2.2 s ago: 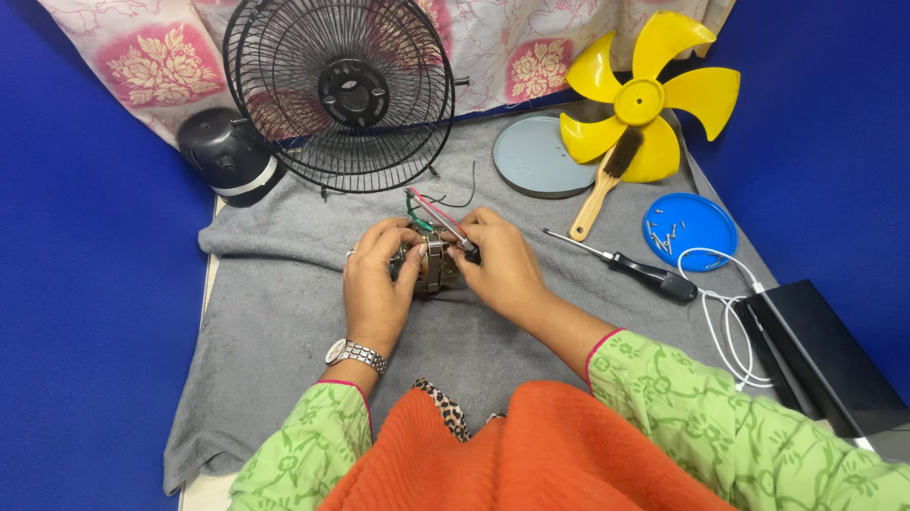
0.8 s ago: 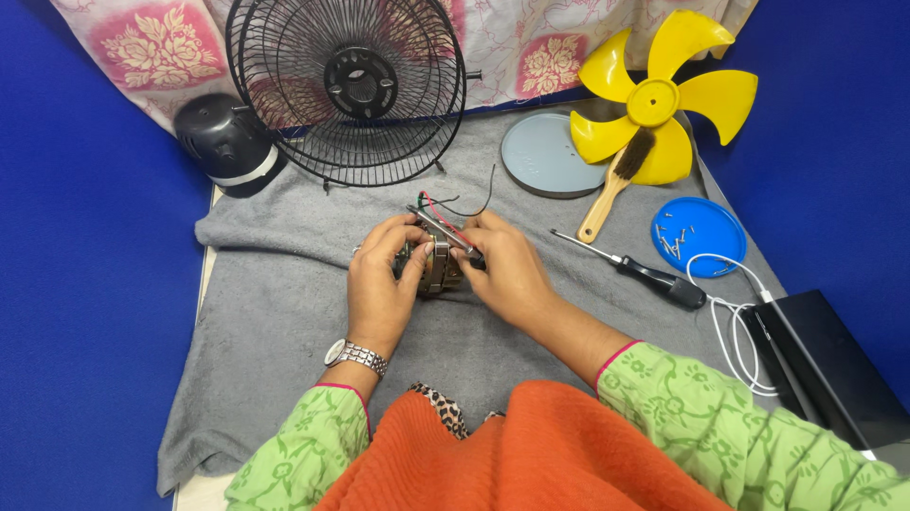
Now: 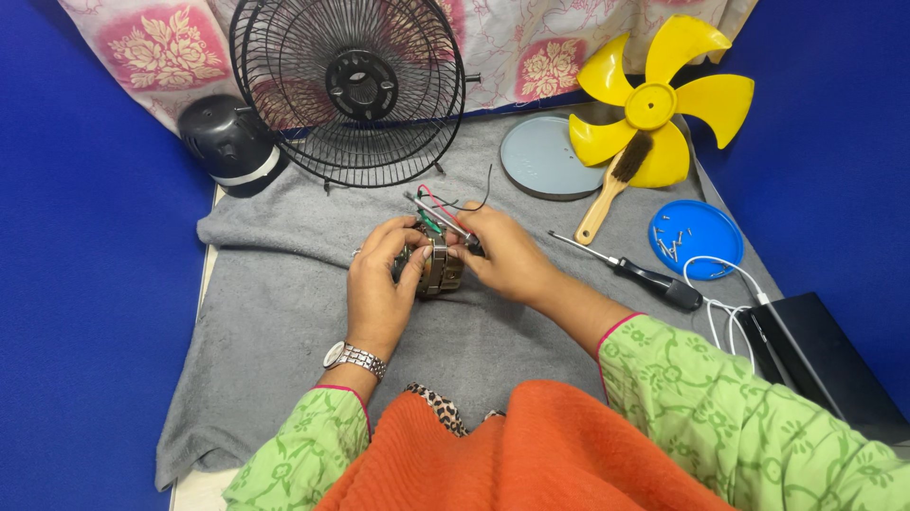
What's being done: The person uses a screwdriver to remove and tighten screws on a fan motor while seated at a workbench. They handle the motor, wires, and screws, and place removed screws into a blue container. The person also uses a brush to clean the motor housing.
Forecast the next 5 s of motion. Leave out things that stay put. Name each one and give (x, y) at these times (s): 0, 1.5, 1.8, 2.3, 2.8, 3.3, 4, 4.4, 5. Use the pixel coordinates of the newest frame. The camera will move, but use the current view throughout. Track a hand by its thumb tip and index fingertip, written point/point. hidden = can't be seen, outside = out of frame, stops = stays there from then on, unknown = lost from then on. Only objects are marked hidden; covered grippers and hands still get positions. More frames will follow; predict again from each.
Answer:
black-handled Phillips screwdriver: (472, 243) (469, 273) (474, 268) (475, 240) (481, 237) (481, 234) (472, 275) (471, 272) (469, 283)
right hand: (452, 253)/(459, 239) (463, 285)/(448, 244) (464, 279)/(455, 248) (455, 255)/(458, 243) (451, 250)/(455, 246) (455, 243)/(457, 239) (463, 277)/(450, 246) (469, 278)/(449, 238) (468, 291)/(449, 246)

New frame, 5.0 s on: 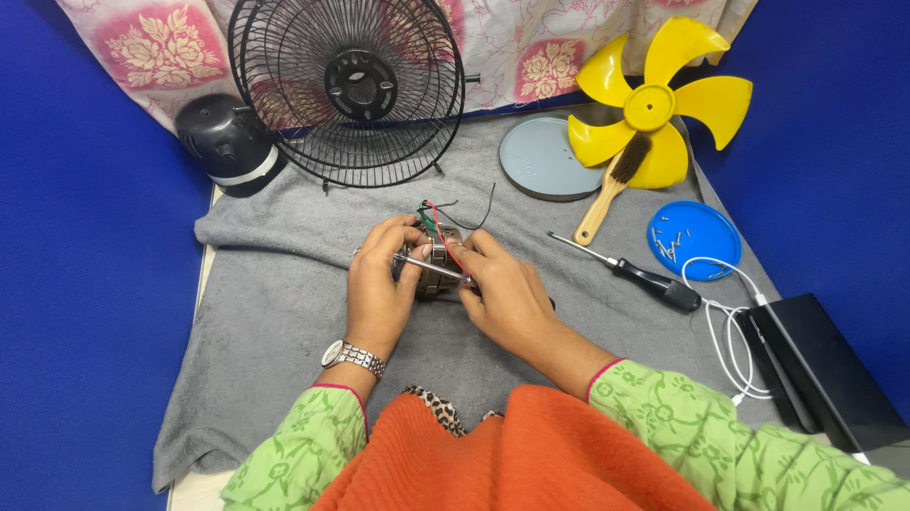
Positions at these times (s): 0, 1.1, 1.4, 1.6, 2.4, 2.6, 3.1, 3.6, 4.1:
black-handled Phillips screwdriver: (468, 281) (470, 245) (478, 240) (478, 241) (470, 240) (465, 248) (466, 250) (471, 246) (475, 260)
right hand: (467, 289)/(448, 244) (452, 254)/(457, 239) (455, 244)/(456, 236) (452, 248)/(455, 242) (451, 255)/(456, 243) (451, 257)/(458, 242) (451, 255)/(456, 240) (449, 255)/(458, 244) (470, 269)/(459, 247)

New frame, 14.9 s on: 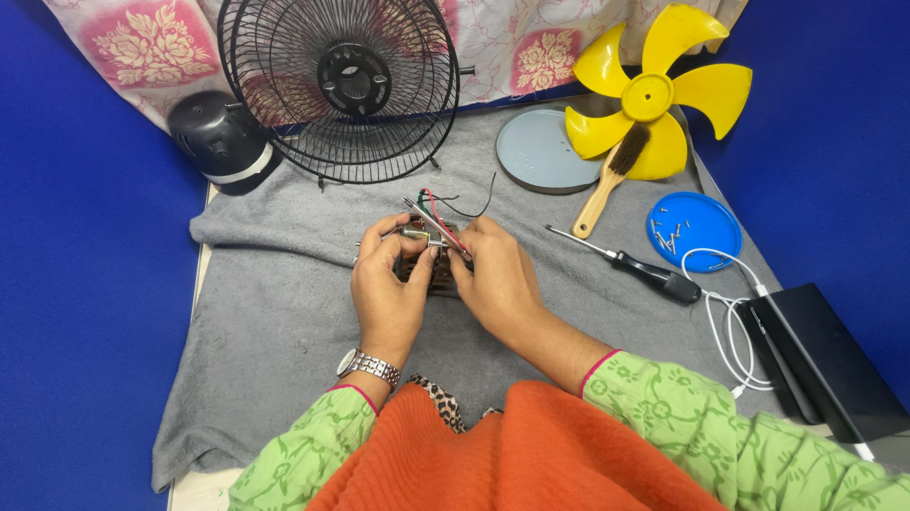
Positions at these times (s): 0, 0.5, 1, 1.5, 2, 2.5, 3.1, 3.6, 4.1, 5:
black-handled Phillips screwdriver: (465, 255) (471, 249) (479, 243) (473, 243) (484, 246) (546, 267) (624, 275) (715, 260) (756, 244) (732, 227)
long silver motor screw: hidden hidden hidden (412, 243) (398, 257) (412, 231) (539, 212) hidden hidden hidden
left hand: (431, 251)/(422, 248) (430, 251)/(423, 247) (426, 247)/(417, 245) (412, 251)/(403, 248) (382, 256)/(376, 252) (398, 229)/(390, 227) (534, 212)/(524, 205) (617, 219)/(612, 210) (702, 216)/(692, 209) (685, 203)/(672, 200)
right hand: (453, 254)/(457, 248) (457, 248)/(470, 239) (452, 236)/(461, 247) (444, 241)/(452, 252) (456, 242)/(464, 251) (530, 281)/(530, 270) (590, 273)/(591, 271) (676, 249)/(676, 249) (727, 237)/(729, 233) (712, 224)/(712, 221)

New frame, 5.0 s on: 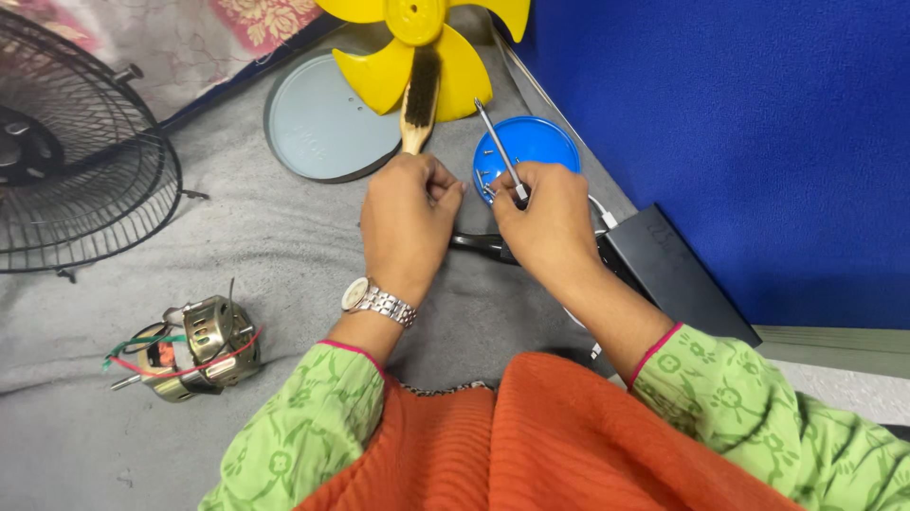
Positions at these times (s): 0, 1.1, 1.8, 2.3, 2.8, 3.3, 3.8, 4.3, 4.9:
metal fan motor with wires: (198, 351) (188, 355) (201, 328) (200, 260) (197, 252) (195, 251) (173, 237) (179, 246) (145, 273)
black-handled Phillips screwdriver: (522, 193) (345, 320) (324, 334) (331, 277) (320, 280) (315, 289) (306, 250) (289, 260) (259, 276)
left hand: (459, 188)/(445, 189) (241, 380)/(154, 329) (243, 341)/(153, 302) (252, 317)/(56, 219) (244, 320)/(77, 213) (253, 355)/(92, 215) (133, 341)/(108, 263) (190, 304)/(74, 239) (148, 328)/(64, 234)
right hand: (500, 197)/(502, 191) (320, 332)/(318, 332) (259, 338)/(282, 333) (248, 279)/(270, 230) (268, 204)/(267, 246) (267, 200)/(264, 267) (235, 296)/(249, 192) (236, 326)/(221, 182) (215, 331)/(160, 217)

